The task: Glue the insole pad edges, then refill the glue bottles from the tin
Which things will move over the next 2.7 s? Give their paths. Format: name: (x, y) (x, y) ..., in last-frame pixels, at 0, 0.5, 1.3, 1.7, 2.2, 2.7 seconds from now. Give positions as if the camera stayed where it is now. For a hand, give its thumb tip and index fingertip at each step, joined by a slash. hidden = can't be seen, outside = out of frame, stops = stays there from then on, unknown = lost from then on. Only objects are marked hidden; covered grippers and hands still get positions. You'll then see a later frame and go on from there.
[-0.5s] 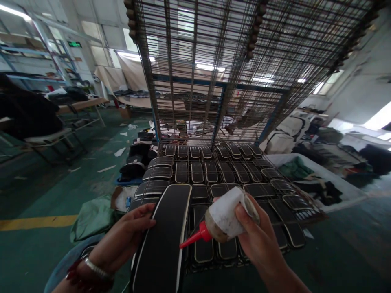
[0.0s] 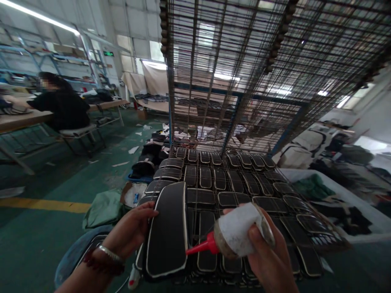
black insole pad with white edge: (172, 226) (168, 220) (169, 219) (161, 206) (165, 200) hidden
glue squeeze bottle with red nozzle: (237, 232) (249, 221) (247, 232) (232, 221) (297, 200) (206, 236)
right hand: (251, 228)/(246, 208) (268, 221)/(259, 201) (266, 233)/(258, 210) (245, 211)/(236, 208) (321, 198)/(300, 191) (221, 225)/(206, 220)

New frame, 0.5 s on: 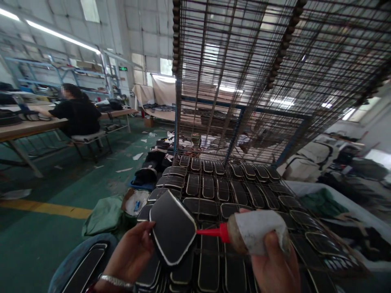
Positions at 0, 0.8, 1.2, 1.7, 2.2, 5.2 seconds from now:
black insole pad with white edge: (172, 228) (173, 228) (165, 214) (169, 208) hidden hidden
glue squeeze bottle with red nozzle: (254, 233) (251, 244) (236, 233) (302, 214) (209, 248) (248, 230)
left hand: (157, 226)/(150, 223) (157, 230)/(151, 226) (156, 223)/(150, 219) (171, 223)/(165, 219) unknown
right hand: (272, 233)/(263, 213) (270, 245)/(262, 222) (249, 223)/(240, 219) (325, 212)/(305, 204) (225, 237)/(210, 231) (262, 222)/(255, 216)

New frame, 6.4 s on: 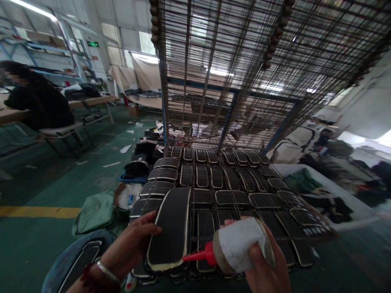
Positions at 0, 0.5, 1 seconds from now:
black insole pad with white edge: (170, 230) (191, 236) (209, 236)
glue squeeze bottle with red nozzle: (237, 246) (233, 202) (256, 216)
left hand: (166, 231)/(170, 212) (185, 246)/(188, 223) (205, 247)/(206, 225)
right hand: (256, 244)/(246, 221) (244, 195)/(240, 193) (264, 210)/(260, 199)

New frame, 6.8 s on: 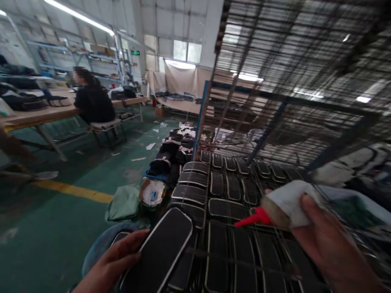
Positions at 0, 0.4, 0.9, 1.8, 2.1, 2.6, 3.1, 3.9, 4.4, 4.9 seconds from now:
black insole pad with white edge: (158, 254) outside outside outside (228, 291) (230, 276) (221, 269) (206, 267) (197, 240) (204, 231)
glue squeeze bottle with red nozzle: hidden (370, 234) outside outside outside (360, 256) (324, 262) (306, 288) (307, 280) (333, 290)
left hand: (139, 253)/(148, 235) (200, 279)/(207, 252) outside/(228, 279) (201, 288)/(210, 258) (207, 279)/(211, 248) (215, 279)/(213, 248) (212, 262)/(210, 236) (202, 242)/(199, 220) (188, 228)/(185, 217) (191, 230)/(188, 223)

